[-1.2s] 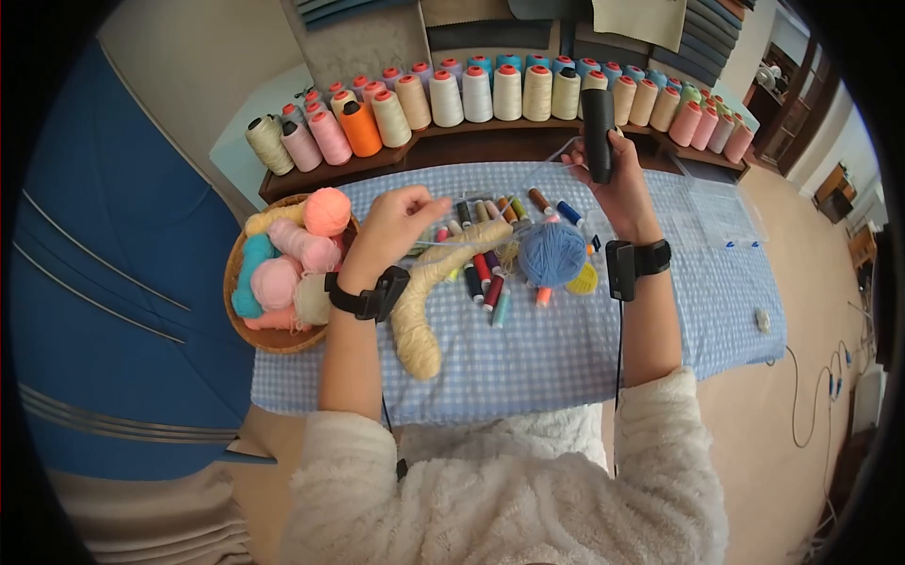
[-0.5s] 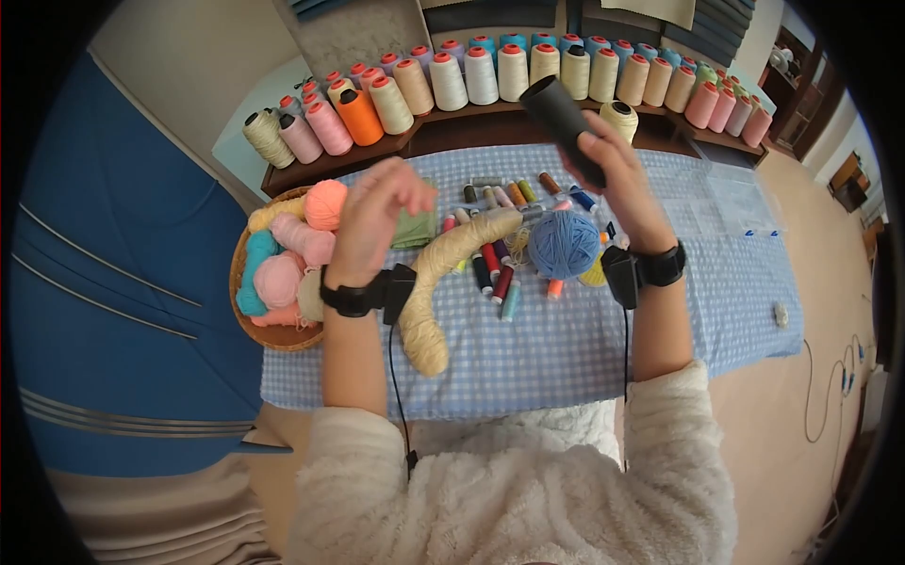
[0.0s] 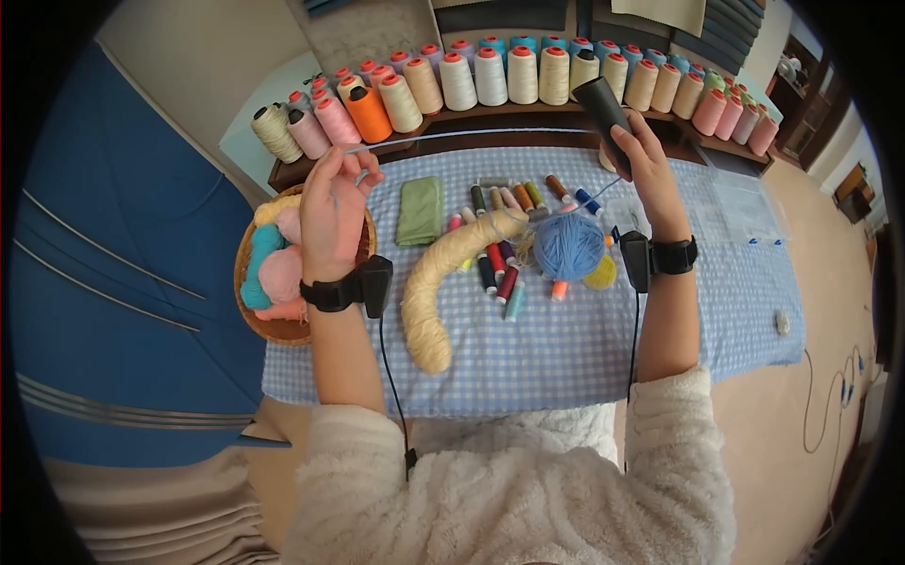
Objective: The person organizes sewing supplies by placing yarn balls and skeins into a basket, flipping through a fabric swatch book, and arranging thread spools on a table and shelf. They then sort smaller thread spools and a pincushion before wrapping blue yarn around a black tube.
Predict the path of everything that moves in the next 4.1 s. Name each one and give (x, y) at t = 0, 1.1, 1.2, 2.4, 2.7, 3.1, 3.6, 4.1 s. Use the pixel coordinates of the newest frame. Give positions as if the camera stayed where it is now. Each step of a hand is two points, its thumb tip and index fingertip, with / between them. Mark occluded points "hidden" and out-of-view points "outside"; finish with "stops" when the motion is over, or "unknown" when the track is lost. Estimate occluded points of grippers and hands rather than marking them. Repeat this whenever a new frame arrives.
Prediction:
black tube: (608, 124) (494, 192) (492, 194) (516, 167) (485, 231) (512, 160) (491, 221) (497, 184)
blue yarn strand: (467, 133) (481, 186) (494, 193) (500, 179) (488, 227) (489, 175) (473, 222) (498, 187)
left hand: (331, 150)/(338, 181) (474, 199)/(485, 159) (479, 205)/(488, 159) (459, 192)/(460, 161) (452, 186)/(440, 177) (480, 204)/(474, 195) (464, 199)/(457, 213) (490, 218)/(492, 224)
right hand: (612, 127)/(603, 121) (495, 207)/(500, 187) (493, 207)/(497, 193) (531, 156)/(510, 165) (492, 229)/(492, 221) (512, 173)/(512, 154) (499, 228)/(507, 208) (511, 183)/(512, 184)

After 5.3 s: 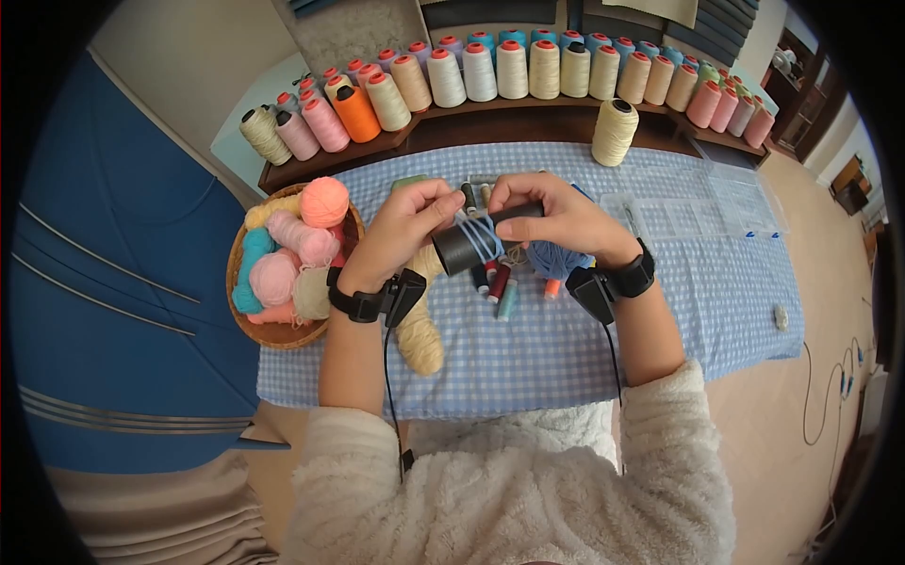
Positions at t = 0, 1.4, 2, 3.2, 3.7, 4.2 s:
black tube: (485, 236) (479, 222) (511, 151) (543, 224) (565, 214) (643, 182)
blue yarn strand: (475, 233) (467, 224) (489, 153) (534, 237) (545, 223) (607, 187)
left hand: (462, 197)/(449, 218) (455, 195)/(451, 209) (511, 216)/(522, 231) (520, 228)/(523, 212) (518, 227)/(519, 208) (494, 202)/(497, 207)
right hand: (492, 226)/(494, 220) (491, 196)/(488, 203) (525, 163)/(530, 133) (527, 209)/(549, 190) (571, 190)/(578, 184) (668, 181)/(663, 165)

